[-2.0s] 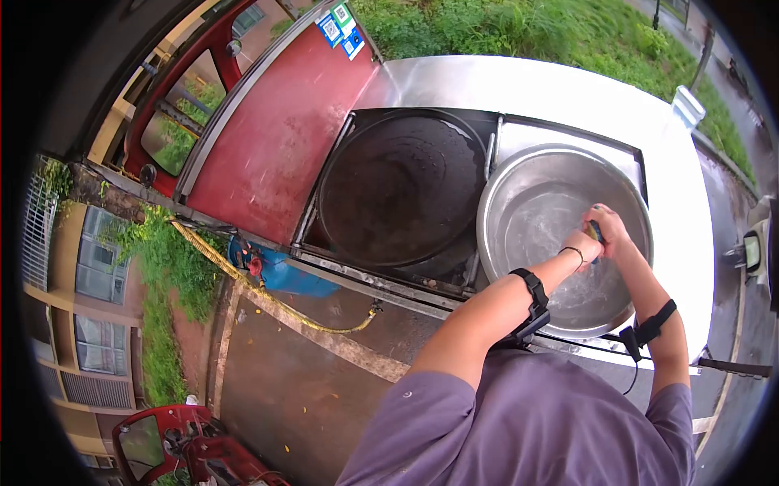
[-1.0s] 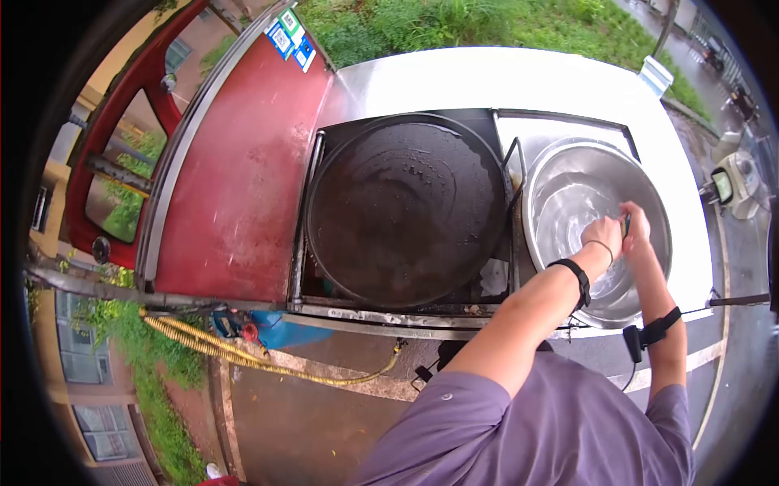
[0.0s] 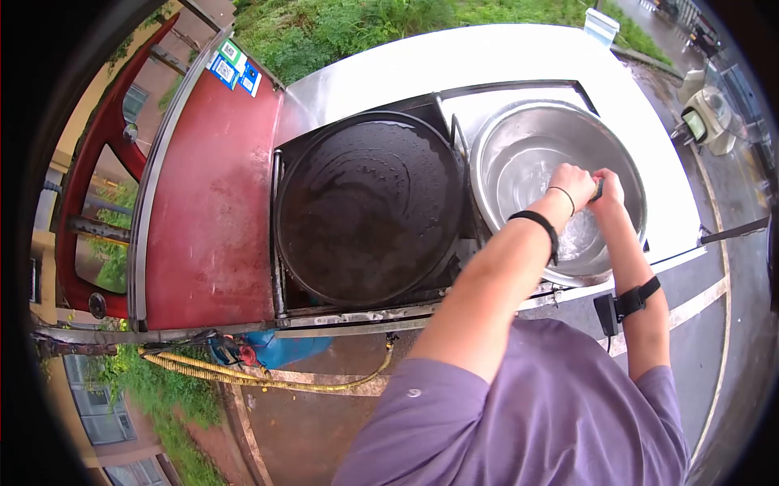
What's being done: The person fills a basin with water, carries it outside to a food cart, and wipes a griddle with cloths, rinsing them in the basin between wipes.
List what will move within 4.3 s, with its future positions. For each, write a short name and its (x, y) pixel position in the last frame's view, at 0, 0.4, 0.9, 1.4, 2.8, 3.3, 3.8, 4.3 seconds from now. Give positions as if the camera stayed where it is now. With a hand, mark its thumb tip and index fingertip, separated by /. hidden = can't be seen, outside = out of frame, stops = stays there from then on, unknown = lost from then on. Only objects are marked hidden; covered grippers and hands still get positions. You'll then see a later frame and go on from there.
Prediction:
yellow cloth: (598, 190) (514, 162) (350, 186) (332, 195) (315, 210) stops
blue cloth: (537, 181) (501, 186) (327, 194) (320, 238) (362, 225) (349, 199) (363, 198) (353, 203)
left hand: (580, 193)/(577, 188) (503, 160)/(503, 160) (316, 197)/(323, 188) (308, 202)/(314, 196) (307, 243)/(306, 227) (338, 200)/(344, 189) (368, 216)/(360, 192) (327, 190)/(325, 204)
right hand: (595, 169)/(594, 171) (523, 133)/(511, 123) (372, 174)/(364, 161) (320, 182)/(315, 176) (382, 237)/(376, 213) (358, 193)/(355, 174) (354, 178)/(367, 191) (393, 195)/(378, 175)

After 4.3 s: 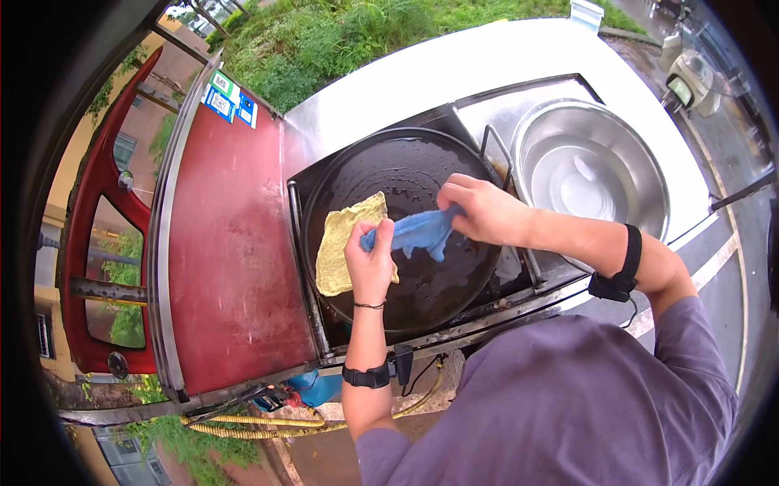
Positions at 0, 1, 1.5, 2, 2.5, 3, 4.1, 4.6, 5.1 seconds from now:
yellow cloth: (344, 243) (344, 243) (344, 243) (344, 243) (344, 243) (344, 243) (345, 231) (321, 218) (367, 158)
blue cloth: (417, 232) (423, 245) (424, 241) (452, 243) (454, 241) (437, 261) (359, 255) (331, 209) (389, 167)
left hand: (386, 221)/(382, 236) (393, 271)/(389, 262) (453, 237)/(441, 214) (482, 251)/(472, 224) (477, 250)/(468, 223) (456, 269)/(453, 249) (379, 243)/(359, 231) (332, 182)/(315, 195) (412, 143)/(400, 138)
right hand: (460, 219)/(442, 200) (483, 284)/(472, 270) (557, 245)/(550, 237) (550, 258)/(545, 248) (572, 269)/(568, 261) (575, 263)/(571, 254) (577, 245)/(573, 239) (589, 229)/(584, 224) (599, 235)/(595, 230)

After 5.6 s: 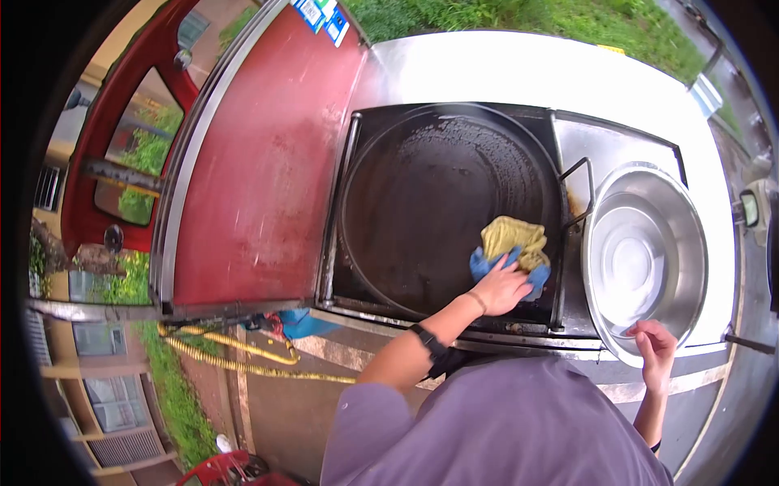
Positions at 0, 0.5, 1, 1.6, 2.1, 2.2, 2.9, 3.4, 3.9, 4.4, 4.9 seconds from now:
yellow cloth: (514, 239) (371, 244) (370, 168) (512, 155) (412, 243) (401, 204) (407, 221) (452, 125) (440, 261) (429, 130) (505, 268)
blue cloth: (509, 271) (397, 245) (386, 149) (517, 175) (413, 254) (413, 204) (401, 230) (472, 123) (418, 265) (453, 117) (493, 278)
left hand: (528, 289)/(525, 286) (411, 246)/(380, 250) (397, 145)/(383, 145) (546, 190)/(543, 177) (426, 269)/(416, 252) (429, 208)/(413, 196) (419, 240)/(405, 218) (498, 130)/(482, 116) (421, 287)/(431, 263) (473, 118)/(458, 112) (490, 280)/(488, 274)
right hand: (638, 335)/(636, 325) (643, 318)/(640, 311) (638, 314)/(636, 309) (638, 329)/(637, 322) (645, 328)/(644, 319) (644, 333)/(644, 323) (640, 320)/(639, 313) (637, 345)/(637, 337) (645, 332)/(642, 328) (624, 378)/(625, 373) (636, 384)/(637, 376)

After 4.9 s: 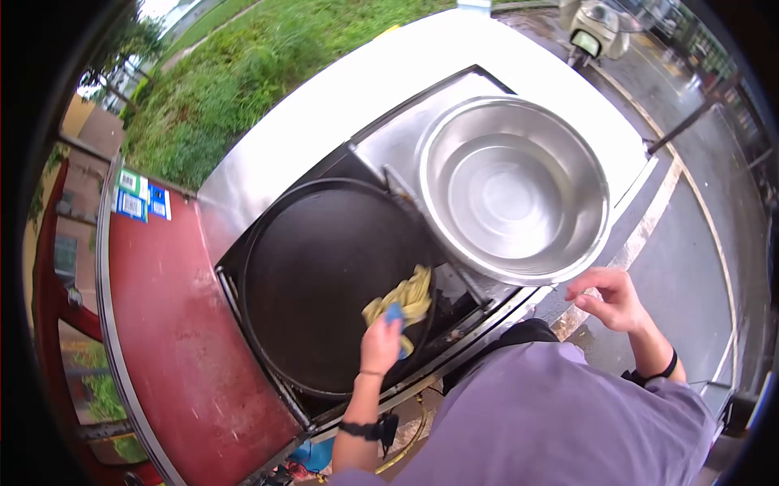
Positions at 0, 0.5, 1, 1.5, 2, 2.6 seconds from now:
yellow cloth: (403, 301) (505, 178) (525, 178) (524, 201) (521, 213) (545, 195)
blue cloth: (394, 321) (484, 209) (540, 205) (513, 210) (509, 228) (495, 243)
left hand: (396, 322)/(393, 318) (479, 163)/(465, 151) (540, 244)/(535, 203) (522, 242)/(507, 232) (528, 241)/(523, 235) (545, 239)/(533, 233)
right hand: (577, 301)/(572, 294) (626, 212)/(614, 205) (558, 225)/(529, 190) (545, 203)/(541, 201) (543, 215)/(541, 211) (539, 169)/(541, 177)

